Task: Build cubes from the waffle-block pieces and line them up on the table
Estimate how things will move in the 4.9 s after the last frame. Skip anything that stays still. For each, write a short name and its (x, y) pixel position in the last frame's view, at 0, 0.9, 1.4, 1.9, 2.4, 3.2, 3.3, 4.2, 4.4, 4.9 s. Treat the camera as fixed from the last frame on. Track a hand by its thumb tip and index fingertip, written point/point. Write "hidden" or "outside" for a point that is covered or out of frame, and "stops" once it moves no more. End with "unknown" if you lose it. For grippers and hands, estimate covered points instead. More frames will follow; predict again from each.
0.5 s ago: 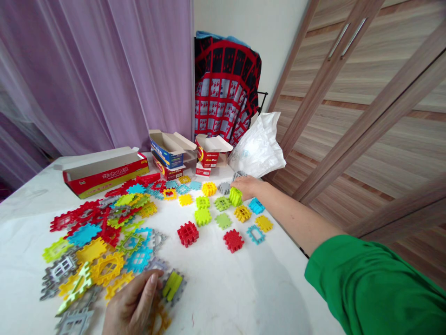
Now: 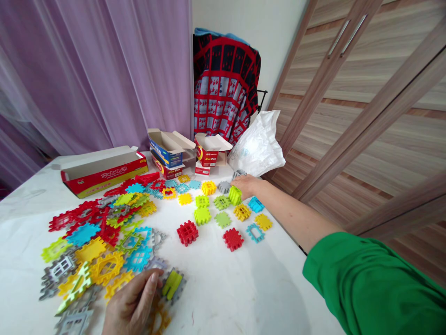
lime green open-frame waffle piece: (130, 243) (130, 243) (130, 243) hidden hidden hidden (123, 252) (157, 269) (160, 275) (167, 277)
left hand: (158, 282)/(161, 278) (159, 285)/(161, 278) (147, 298)/(149, 292) (119, 315)/(125, 320) (110, 310)/(119, 305) (124, 265)/(129, 253) (128, 261)/(134, 252) (147, 271)/(148, 271) (149, 276)/(152, 270) (154, 280)/(163, 266)
right hand: (241, 200)/(232, 190) (252, 187)/(246, 186) (219, 261)/(211, 258) (216, 261)/(211, 256) (216, 258)/(212, 253) (216, 259)/(212, 255) (216, 259)/(212, 255) (198, 257)/(192, 249) (182, 277)/(176, 257) (183, 280)/(172, 273)

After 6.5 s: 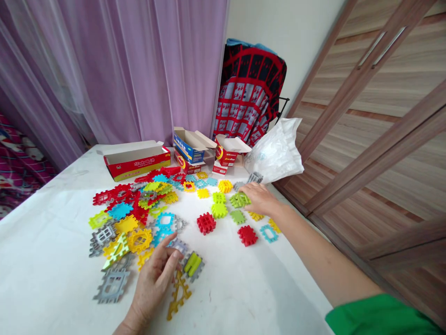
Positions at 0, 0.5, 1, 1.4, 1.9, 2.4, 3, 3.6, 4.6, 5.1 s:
right hand: (245, 208)/(239, 195) (244, 206)/(235, 194) (244, 207)/(232, 192) (244, 206)/(231, 194) (244, 206)/(232, 194) (245, 171)/(238, 163) (256, 206)/(250, 198) (252, 206)/(248, 202) stops

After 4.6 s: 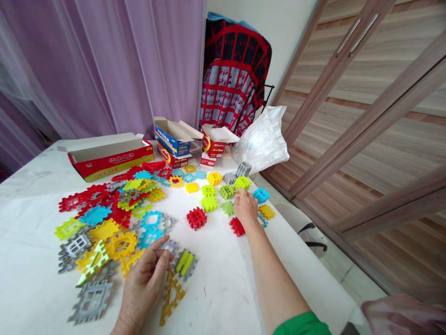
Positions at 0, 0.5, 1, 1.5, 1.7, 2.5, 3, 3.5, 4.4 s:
left hand: (168, 251)/(168, 239) (169, 252)/(168, 239) (167, 253)/(168, 239) (164, 251)/(168, 245) (162, 252)/(169, 249) (138, 303)/(149, 294) (125, 315)/(140, 302) (108, 251)/(116, 254) (124, 201)/(127, 200)
right hand: (239, 197)/(235, 192) (239, 198)/(235, 193) (238, 195)/(234, 195) (231, 195)/(226, 192) (214, 212)/(208, 209) (211, 230)/(205, 228) (211, 230)/(205, 228) (213, 223)/(208, 223) (212, 221)/(204, 221)

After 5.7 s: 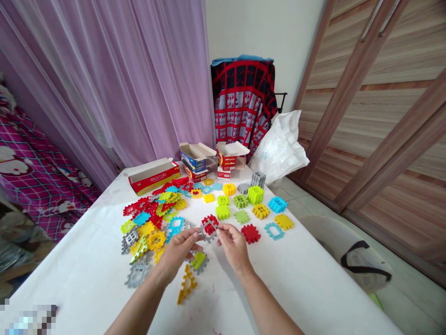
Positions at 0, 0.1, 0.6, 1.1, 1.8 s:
gray open-frame waffle piece: (208, 231) (209, 231) (203, 237) (212, 229) (203, 249)
left hand: (203, 234)/(202, 233) (205, 234)/(204, 236) (199, 230)/(198, 236) (206, 233)/(204, 244) (196, 249)/(192, 256)
right hand: (216, 230)/(216, 229) (216, 230)/(216, 230) (211, 246)/(213, 222) (214, 241)/(218, 222) (207, 262)/(199, 237)

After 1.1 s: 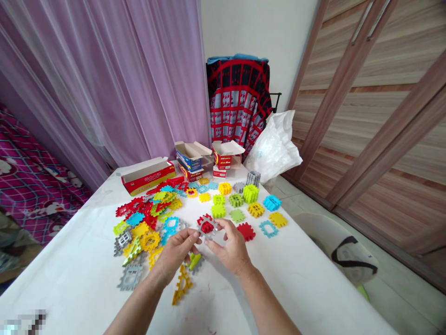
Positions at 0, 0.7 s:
gray open-frame waffle piece: (207, 228) (198, 249)
left hand: (201, 232)/(199, 243) (191, 248)/(187, 256)
right hand: (209, 240)/(214, 222) (202, 261)/(194, 237)

